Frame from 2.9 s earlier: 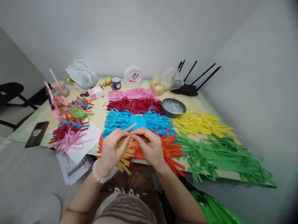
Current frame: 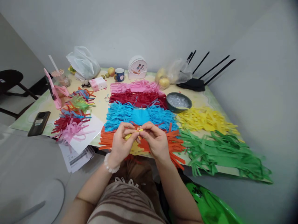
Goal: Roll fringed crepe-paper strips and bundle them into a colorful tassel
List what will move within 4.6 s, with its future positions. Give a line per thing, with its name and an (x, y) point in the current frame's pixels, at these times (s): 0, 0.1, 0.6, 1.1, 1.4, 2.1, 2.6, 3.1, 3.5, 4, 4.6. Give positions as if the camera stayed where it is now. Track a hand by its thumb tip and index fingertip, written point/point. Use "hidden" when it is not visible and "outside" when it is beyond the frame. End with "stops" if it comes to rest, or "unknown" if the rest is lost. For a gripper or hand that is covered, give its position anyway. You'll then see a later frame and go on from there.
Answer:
yellow fringed crepe-paper strip: (134, 141) (134, 146) (133, 149) (130, 150) (48, 142) hidden hidden hidden hidden hidden (62, 130)
green fringed crepe-paper strip: hidden hidden hidden hidden hidden hidden hidden hidden (235, 143) (238, 133) (151, 81)
left hand: (140, 132)/(135, 132) (141, 133)/(134, 134) (136, 133)/(133, 134) (120, 137)/(120, 138) (56, 139)/(56, 136) unknown
right hand: (139, 131)/(140, 131) (139, 132)/(139, 133) (135, 130)/(136, 135) (135, 128)/(133, 127) (139, 136)/(137, 131) (194, 155)/(190, 151) (234, 156)/(235, 154) (232, 153)/(234, 154) (239, 151)/(241, 151) (218, 137)/(219, 134) (248, 146)/(236, 153)

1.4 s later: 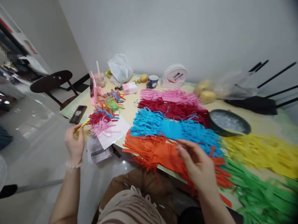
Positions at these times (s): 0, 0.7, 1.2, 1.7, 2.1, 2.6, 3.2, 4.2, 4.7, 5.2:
yellow fringed crepe-paper strip: (80, 128) hidden hidden hidden hidden hidden (95, 121) stops
green fringed crepe-paper strip: hidden hidden hidden hidden outside outside (207, 91) (175, 131) (190, 134) (192, 137)
right hand: (176, 148)/(173, 142) (257, 198)/(249, 190) outside outside outside outside outside (190, 129)/(180, 124) (232, 145)/(208, 130) (246, 154)/(216, 154)

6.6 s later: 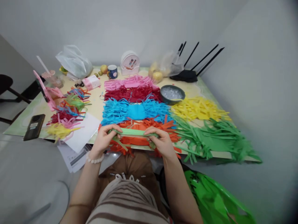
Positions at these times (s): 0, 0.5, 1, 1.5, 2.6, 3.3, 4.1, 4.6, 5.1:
green fringed crepe-paper strip: (133, 133) (134, 133) (134, 134) (134, 133) (132, 135) (136, 140) (137, 130) (131, 137) (134, 134)
left hand: (117, 133)/(121, 133) (123, 133)/(122, 130) (125, 134)/(125, 134) (125, 134)/(122, 136) (123, 135)/(123, 137) (128, 139)/(131, 141) (135, 131)/(139, 125) (122, 117)/(123, 120) (133, 119)/(130, 121)
right hand: (147, 135)/(145, 136) (144, 134)/(143, 129) (145, 135)/(143, 133) (144, 134)/(143, 132) (146, 138)/(140, 139) (144, 146)/(135, 138) (136, 131)/(135, 130) (170, 88)/(169, 91) (164, 93)/(167, 92)

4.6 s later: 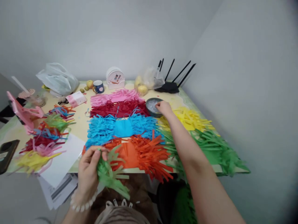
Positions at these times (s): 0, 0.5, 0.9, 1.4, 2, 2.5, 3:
green fringed crepe-paper strip: (110, 173) (115, 166) (117, 170) (110, 167) (109, 181) (106, 171) (110, 169)
left hand: (99, 149)/(102, 150) (113, 147)/(112, 148) (115, 147)/(115, 147) (113, 155)/(115, 156) (111, 156)/(112, 156) stops
right hand: (154, 103)/(154, 105) (150, 107)/(153, 106) (135, 122)/(136, 123) (115, 153)/(117, 152) (111, 155)/(113, 153) (111, 155)/(112, 152) (112, 155)/(112, 156)

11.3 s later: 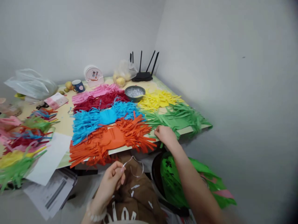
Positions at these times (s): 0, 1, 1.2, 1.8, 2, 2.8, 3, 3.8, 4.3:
thin white string: (134, 163) (109, 176) (108, 176) (108, 176) (108, 175) (99, 190) (99, 194) (96, 193) (93, 195)
left hand: (125, 167)/(124, 172) (104, 182)/(104, 190) (105, 182)/(105, 190) (102, 174)/(105, 178) (101, 175)/(104, 179) (45, 167)/(51, 161) (37, 163)/(37, 154) (45, 150)/(46, 140) (42, 148)/(46, 141)
right hand: (157, 132)/(157, 134) (111, 174)/(110, 178) (111, 172)/(109, 176) (112, 182)/(107, 182) (109, 185)/(106, 190) (105, 177)/(111, 179) (102, 179)/(109, 186) (99, 183)/(102, 181) (94, 183)/(101, 187)

